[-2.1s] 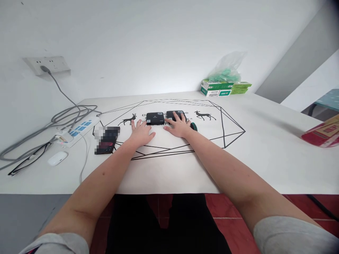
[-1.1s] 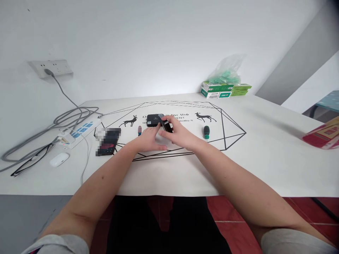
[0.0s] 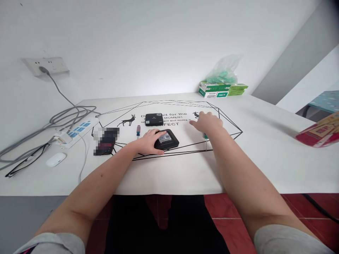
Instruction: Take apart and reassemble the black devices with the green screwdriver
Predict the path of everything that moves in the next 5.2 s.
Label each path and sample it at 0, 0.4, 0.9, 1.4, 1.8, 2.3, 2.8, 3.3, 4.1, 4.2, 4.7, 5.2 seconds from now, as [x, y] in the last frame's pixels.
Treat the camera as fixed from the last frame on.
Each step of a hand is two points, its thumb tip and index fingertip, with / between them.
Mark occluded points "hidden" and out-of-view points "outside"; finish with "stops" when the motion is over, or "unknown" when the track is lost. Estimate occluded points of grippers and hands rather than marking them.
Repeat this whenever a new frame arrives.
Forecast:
green and black screwdriver: [206, 136] [207, 134] [180, 115] [176, 117] [174, 119] [171, 121] [171, 121] [173, 120] [172, 120] [173, 120] [172, 120] [174, 119]
left hand: [163, 154]/[166, 133] [158, 151]/[166, 133] [168, 150]/[167, 134] [171, 154]/[170, 136] [165, 141]/[164, 131] [158, 131]/[157, 130] [149, 131]/[153, 129] [164, 140]/[163, 133] [162, 137]/[163, 133] stops
right hand: [189, 122]/[197, 118] [201, 133]/[203, 125] [180, 112]/[181, 100] [174, 117]/[172, 105] [169, 119]/[172, 109] [176, 114]/[171, 107] [178, 114]/[171, 113] [172, 116]/[177, 110] [169, 119]/[174, 112] [167, 120]/[175, 111] [179, 115]/[171, 110] [169, 120]/[176, 110]

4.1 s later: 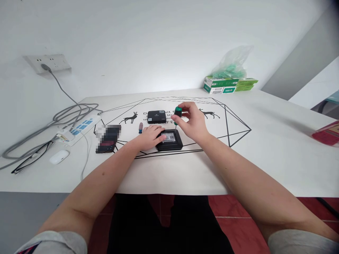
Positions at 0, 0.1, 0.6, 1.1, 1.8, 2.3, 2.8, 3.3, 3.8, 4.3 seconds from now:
right hand: [172, 116]/[177, 108] [170, 117]/[178, 108] [183, 112]/[175, 106] [172, 117]/[180, 106] [185, 114]/[176, 105] [177, 114]/[180, 104] [179, 113]/[183, 101] [176, 116]/[176, 103] [177, 115]/[179, 100] [178, 114]/[180, 100]

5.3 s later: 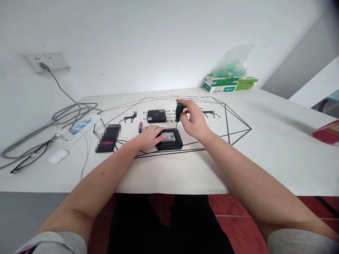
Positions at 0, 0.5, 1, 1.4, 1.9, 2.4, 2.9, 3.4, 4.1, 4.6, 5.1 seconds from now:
black square device: [169, 138] [169, 138] [169, 138] [169, 138] [169, 138] [169, 138] [168, 138] [178, 143] stops
green and black screwdriver: [179, 114] [179, 113] [181, 112] [182, 111] [178, 112] [178, 112] [179, 111] [175, 116] [171, 119] stops
left hand: [165, 134]/[165, 130] [165, 135]/[165, 130] [165, 134]/[165, 130] [165, 135]/[165, 131] [160, 129]/[160, 132] [147, 121]/[152, 119] [160, 153]/[161, 131] [170, 158]/[171, 135] stops
right hand: [181, 115]/[174, 102] [177, 114]/[179, 104] [178, 113]/[181, 102] [179, 111]/[184, 101] [176, 112]/[186, 104] [175, 113]/[184, 104] [176, 112]/[183, 103] [172, 116]/[177, 107] [177, 116]/[166, 109] [170, 119]/[173, 111] [178, 114]/[168, 108]

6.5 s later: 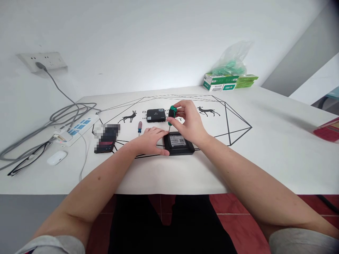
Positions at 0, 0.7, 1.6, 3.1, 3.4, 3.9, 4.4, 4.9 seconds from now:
right hand: [169, 119]/[172, 108] [171, 116]/[176, 103] [169, 119]/[168, 106] [173, 117]/[169, 108] [171, 119]/[167, 104] [175, 117]/[168, 103] [171, 118]/[170, 101] [174, 115]/[174, 100]

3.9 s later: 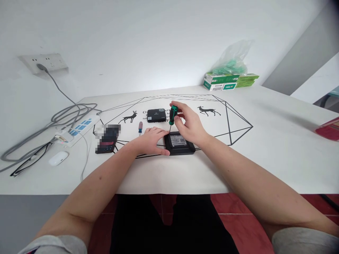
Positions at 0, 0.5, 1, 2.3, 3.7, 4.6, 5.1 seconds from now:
right hand: [175, 116]/[169, 103] [172, 117]/[170, 101] [174, 115]/[175, 99] [172, 118]/[168, 105] [171, 117]/[167, 105] [176, 114]/[172, 99] [177, 114]/[170, 102]

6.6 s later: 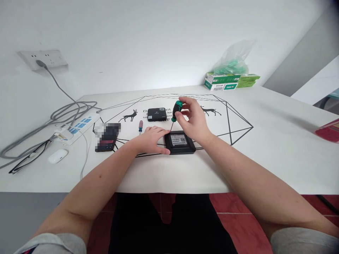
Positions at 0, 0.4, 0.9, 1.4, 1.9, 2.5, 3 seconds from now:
right hand: [176, 113]/[176, 100] [176, 113]/[174, 100] [174, 115]/[172, 103] [174, 115]/[172, 103] [176, 113]/[175, 101] [171, 116]/[170, 103] [170, 112]/[169, 102]

